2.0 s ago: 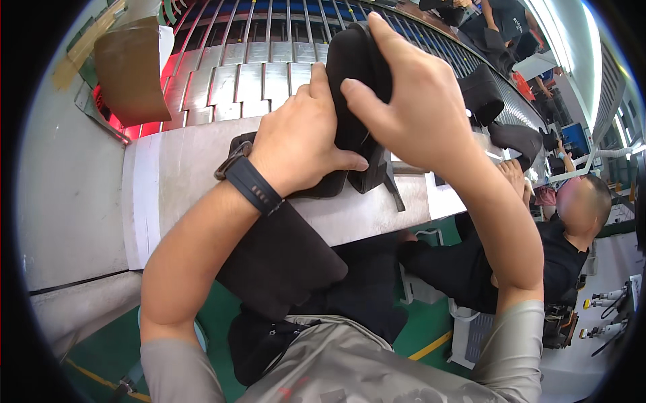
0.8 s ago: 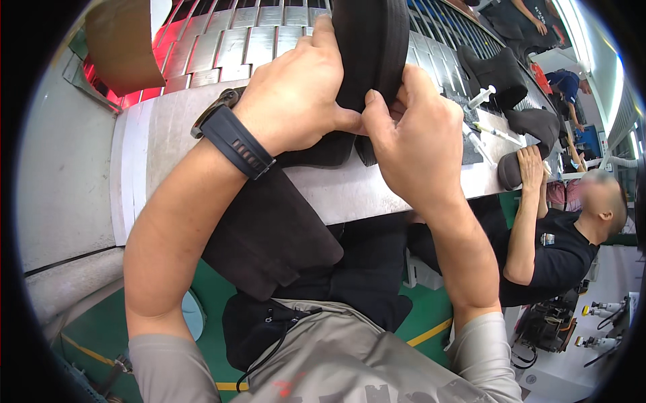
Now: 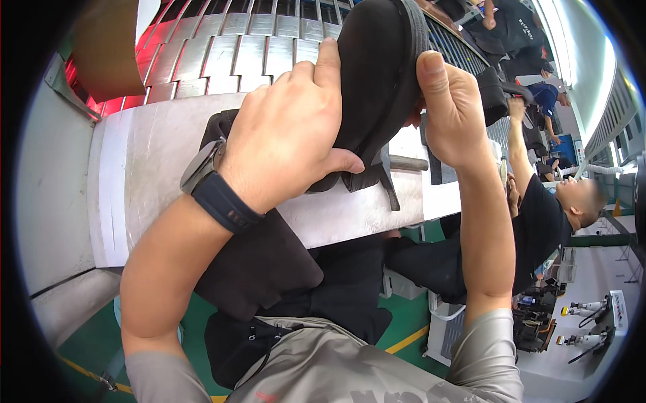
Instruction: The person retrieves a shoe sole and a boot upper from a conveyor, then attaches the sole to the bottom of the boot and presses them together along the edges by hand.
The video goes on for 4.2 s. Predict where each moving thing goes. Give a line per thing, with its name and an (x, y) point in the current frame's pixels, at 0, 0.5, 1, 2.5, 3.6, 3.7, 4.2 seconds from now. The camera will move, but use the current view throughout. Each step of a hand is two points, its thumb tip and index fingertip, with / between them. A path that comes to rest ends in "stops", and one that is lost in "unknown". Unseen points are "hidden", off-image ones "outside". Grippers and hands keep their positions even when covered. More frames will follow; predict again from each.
black suede boot upper: (313, 181) (321, 157) (325, 147) (339, 164) (323, 200) (311, 201) (297, 182)
black rubber sole: (401, 101) (409, 100) (400, 96) (423, 129) (392, 154) (401, 174) (364, 147)
left hand: (349, 150)/(325, 43) (343, 153)/(322, 46) (335, 155)/(323, 40) (334, 172)/(319, 48) (347, 156)/(397, 39) (336, 154)/(374, 36) (323, 142)/(343, 27)
right hand: (427, 47)/(403, 101) (414, 16)/(419, 84) (410, 12)/(387, 74) (361, 38)/(435, 64) (476, 85)/(427, 54) (489, 102)/(445, 64) (415, 125)/(363, 96)

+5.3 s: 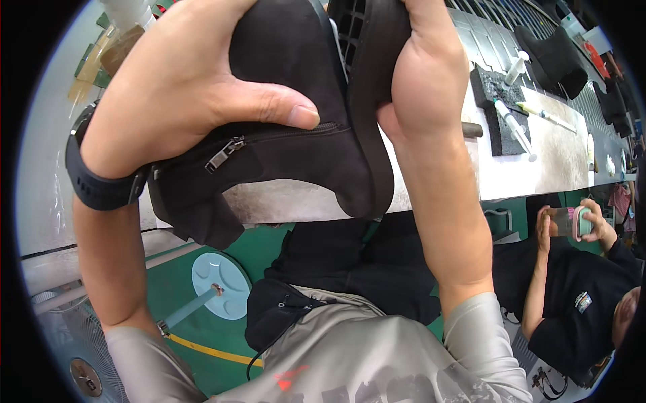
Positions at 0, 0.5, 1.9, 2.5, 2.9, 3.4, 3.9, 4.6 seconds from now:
black suede boot upper: (273, 146) (270, 156) (302, 124) (296, 120) (372, 211) (339, 339) (325, 347) (320, 322)
black rubber sole: (370, 96) (368, 85) (410, 96) (376, 92) (469, 176) (435, 350) (418, 346) (430, 328)
left hand: (288, 115)/(277, 7) (300, 128)/(273, 10) (370, 102)/outside (366, 68)/outside (329, 248)/(363, 96) (360, 366)/(352, 339) (357, 377)/(349, 355) (315, 354)/(341, 331)
right hand: outside outside outside (382, 144)/(388, 99) (538, 229)/(463, 55) (444, 402)/(445, 371) (430, 397)/(440, 386) outside/(441, 371)

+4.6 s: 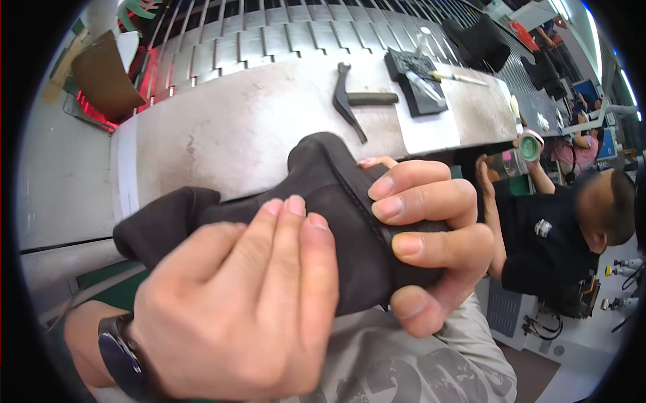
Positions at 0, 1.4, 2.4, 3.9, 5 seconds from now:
black suede boot upper: (273, 212) (209, 162) (217, 156) (201, 143) (203, 158)
black rubber sole: (365, 196) (280, 188) (287, 181) (305, 124) (306, 117)
left hand: (276, 269)/(292, 224) (269, 221)/(229, 177) (259, 219)/(232, 186) (244, 140)/(244, 104) (268, 118)/(252, 98)
right hand: (395, 293)/(395, 241) (280, 207)/(249, 193) (288, 174)/(274, 170) (311, 96)/(314, 120) (282, 145)/(310, 156)

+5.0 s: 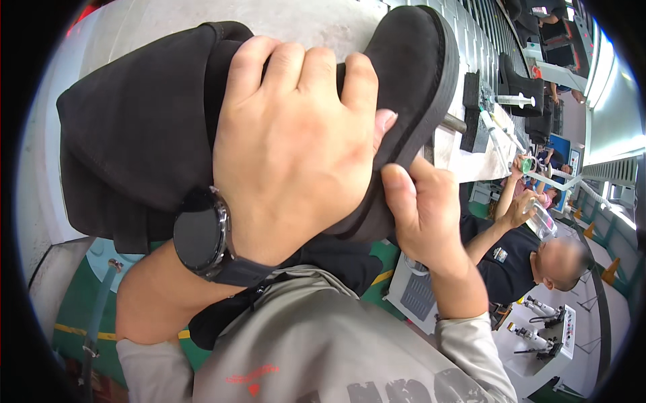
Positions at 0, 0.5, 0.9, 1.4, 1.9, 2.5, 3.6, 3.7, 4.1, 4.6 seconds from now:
black suede boot upper: (212, 126) (216, 130) (230, 134) (269, 114) (290, 128) (266, 155) (285, 140) (282, 134) (298, 148) (309, 115)
black rubber sole: (416, 136) (413, 135) (408, 136) (422, 109) (379, 113) (361, 194) (403, 174) (398, 174) (414, 190) (413, 147)
left hand: (368, 110)/(355, 59) (368, 105)/(356, 61) (371, 98)/(361, 56) (403, 125)/(372, 34) (387, 218)/(388, 83) (393, 60)/(336, 71) (388, 35)/(341, 39) (357, 66)/(335, 42) (388, 39)/(338, 49) outside/(347, 7)
right hand: (377, 165)/(386, 176) (367, 196)/(397, 201) (376, 164)/(395, 186) outside outside (466, 118)/(449, 99) (465, 169)/(431, 127) (449, 246)/(417, 184) (401, 265)/(412, 196) (356, 227)/(427, 168)

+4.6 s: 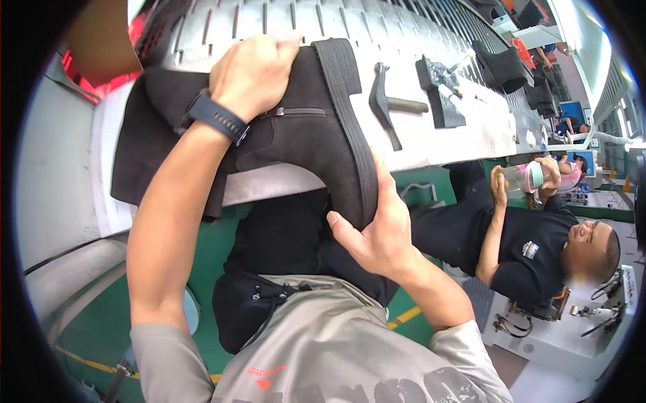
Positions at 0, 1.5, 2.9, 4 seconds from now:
black suede boot upper: (268, 131) (415, 83) (331, 237) (330, 224)
black rubber sole: (356, 131) (493, 117) (316, 149) (314, 140)
left hand: (292, 36)/(278, 53) (387, 132)/(433, 25) (311, 172)/(281, 60) (270, 83)/(306, 121)
right hand: (334, 213)/(376, 144) (421, 159)/(510, 44) (281, 273)/(307, 210) (282, 237)/(268, 212)

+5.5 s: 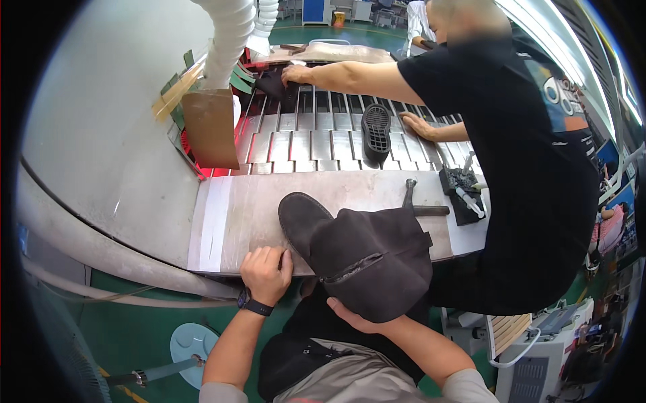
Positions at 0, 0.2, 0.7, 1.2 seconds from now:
black suede boot upper: (363, 254) (363, 253) (334, 197) (364, 104)
black rubber sole: (286, 234) (285, 233) (293, 233) (336, 135)
right hand: (330, 297)/(330, 281) (332, 302)/(335, 281) (358, 150)/(335, 155) (349, 87)/(354, 99)

